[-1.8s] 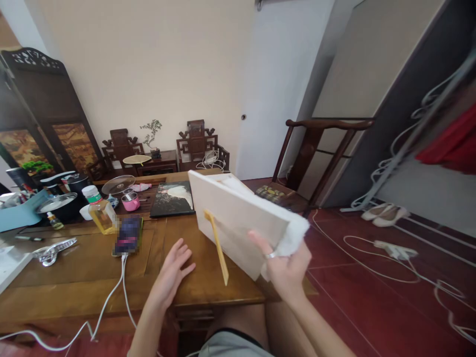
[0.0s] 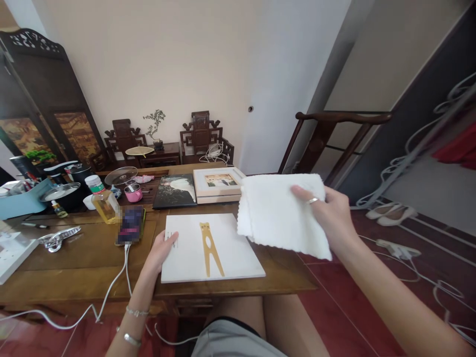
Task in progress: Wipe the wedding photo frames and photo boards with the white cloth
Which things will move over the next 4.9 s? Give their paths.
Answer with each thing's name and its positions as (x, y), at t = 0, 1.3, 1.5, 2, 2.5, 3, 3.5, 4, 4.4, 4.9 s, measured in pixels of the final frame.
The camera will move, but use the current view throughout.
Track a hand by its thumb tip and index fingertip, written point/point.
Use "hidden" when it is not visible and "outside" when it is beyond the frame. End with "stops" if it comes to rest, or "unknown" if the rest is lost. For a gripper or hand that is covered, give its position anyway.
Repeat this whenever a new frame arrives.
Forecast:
white cloth: (283, 213) (238, 221) (244, 240) (235, 219) (258, 259) (233, 215) (254, 256) (229, 229) (235, 248) (220, 235)
left hand: (179, 232)/(178, 234) (182, 239)/(184, 229) stops
right hand: (294, 187)/(298, 194) (233, 237)/(223, 235) (248, 264)/(232, 262) (229, 231)/(222, 231) (262, 287)/(246, 286) (227, 224)/(221, 223) (255, 280)/(247, 283) (223, 246)/(213, 246) (235, 271)/(223, 272) (216, 258)/(203, 253)

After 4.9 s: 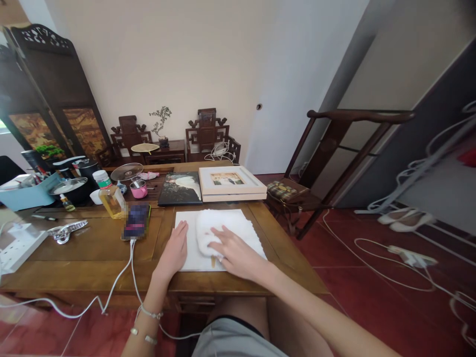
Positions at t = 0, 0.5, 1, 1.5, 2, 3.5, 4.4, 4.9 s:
white cloth: (227, 234) (221, 229) (222, 250) (219, 222) (229, 256) (256, 241) (252, 232) (245, 224)
right hand: (222, 256)/(209, 251) (214, 247)/(203, 244) (220, 276)/(205, 273) (208, 240)/(198, 235) (237, 283)/(223, 285) (253, 251)/(246, 245) (246, 240)/(241, 235) (239, 226)/(233, 225)

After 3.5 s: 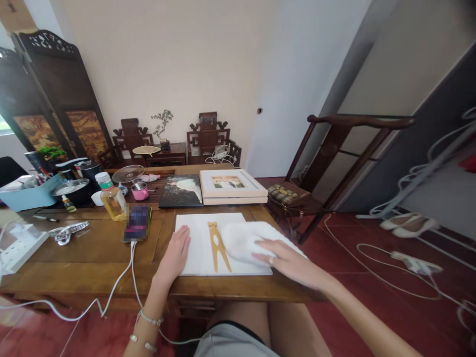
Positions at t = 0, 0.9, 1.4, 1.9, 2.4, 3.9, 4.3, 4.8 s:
white cloth: (257, 244) (254, 235) (246, 227) (251, 232) (244, 227) (234, 261) (221, 230) (223, 252)
right hand: (255, 255)/(247, 248) (247, 243)/(242, 238) (240, 229)/(234, 228) (246, 236)/(240, 234) (236, 226)/(230, 226) (231, 282)/(227, 289) (214, 241)/(209, 240) (224, 282)/(207, 280)

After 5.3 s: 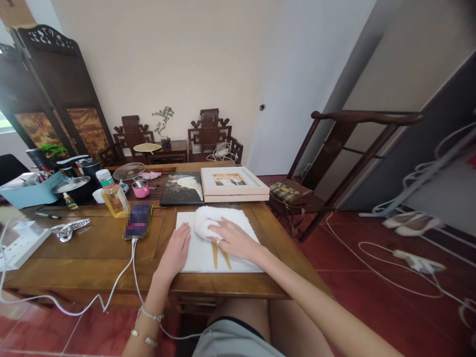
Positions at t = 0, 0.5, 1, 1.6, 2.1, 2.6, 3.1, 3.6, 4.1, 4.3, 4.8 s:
white cloth: (222, 225) (215, 250) (218, 220) (219, 213) (256, 243) (241, 214) (259, 247) (244, 222) (259, 245) (272, 266) (239, 214)
left hand: (191, 235)/(194, 227) (182, 230)/(185, 219) (192, 237)/(196, 230) stops
right hand: (213, 238)/(206, 238) (211, 275)/(198, 276) (209, 227)/(206, 231) (208, 213)/(208, 218) (251, 254)/(243, 246) (231, 211)/(228, 214) (255, 255)/(249, 249) (235, 220)/(231, 221) (253, 255)/(246, 247) (269, 282)/(259, 273) (228, 210)/(224, 210)

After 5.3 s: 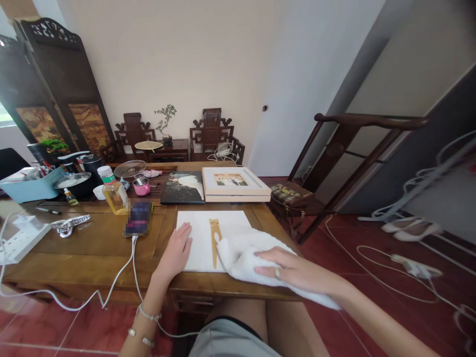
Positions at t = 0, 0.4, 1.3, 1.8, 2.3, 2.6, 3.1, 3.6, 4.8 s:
white cloth: (260, 259) (233, 227) (226, 234) (223, 248) (223, 226) (211, 225) (225, 239) (194, 214) (244, 218)
left hand: (192, 239)/(195, 228) (191, 238)/(195, 228) (190, 238)/(195, 228) (189, 239)/(195, 227) (190, 238)/(195, 228) (185, 231)/(188, 221) (192, 236)/(195, 227) stops
right hand: (254, 267)/(246, 259) (222, 222)/(220, 230) (220, 242)/(217, 248) (213, 269)/(202, 268) (215, 233)/(211, 237) (202, 246)/(194, 242) (220, 246)/(220, 251) (182, 214)/(184, 219) (235, 214)/(232, 218)

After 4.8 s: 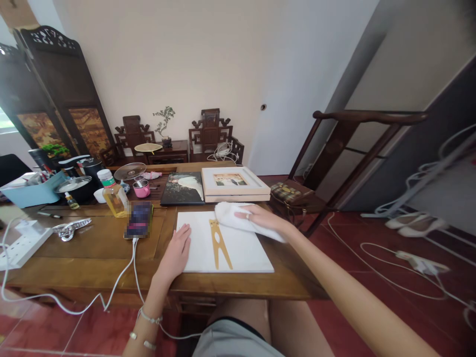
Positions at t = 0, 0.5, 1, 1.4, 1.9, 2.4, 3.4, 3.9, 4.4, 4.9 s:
white cloth: (243, 218) (261, 247) (249, 225) (256, 240) (263, 256) (245, 215) (251, 231) (258, 248) (232, 219) (229, 244)
right hand: (235, 214)/(232, 218) (256, 251)/(250, 249) (241, 222)/(238, 226) (248, 247)/(243, 242) (256, 258)/(250, 254) (237, 209)/(236, 216) (239, 226)/(237, 233) (245, 250)/(246, 259) (219, 223)/(219, 230) (222, 254)/(221, 260)

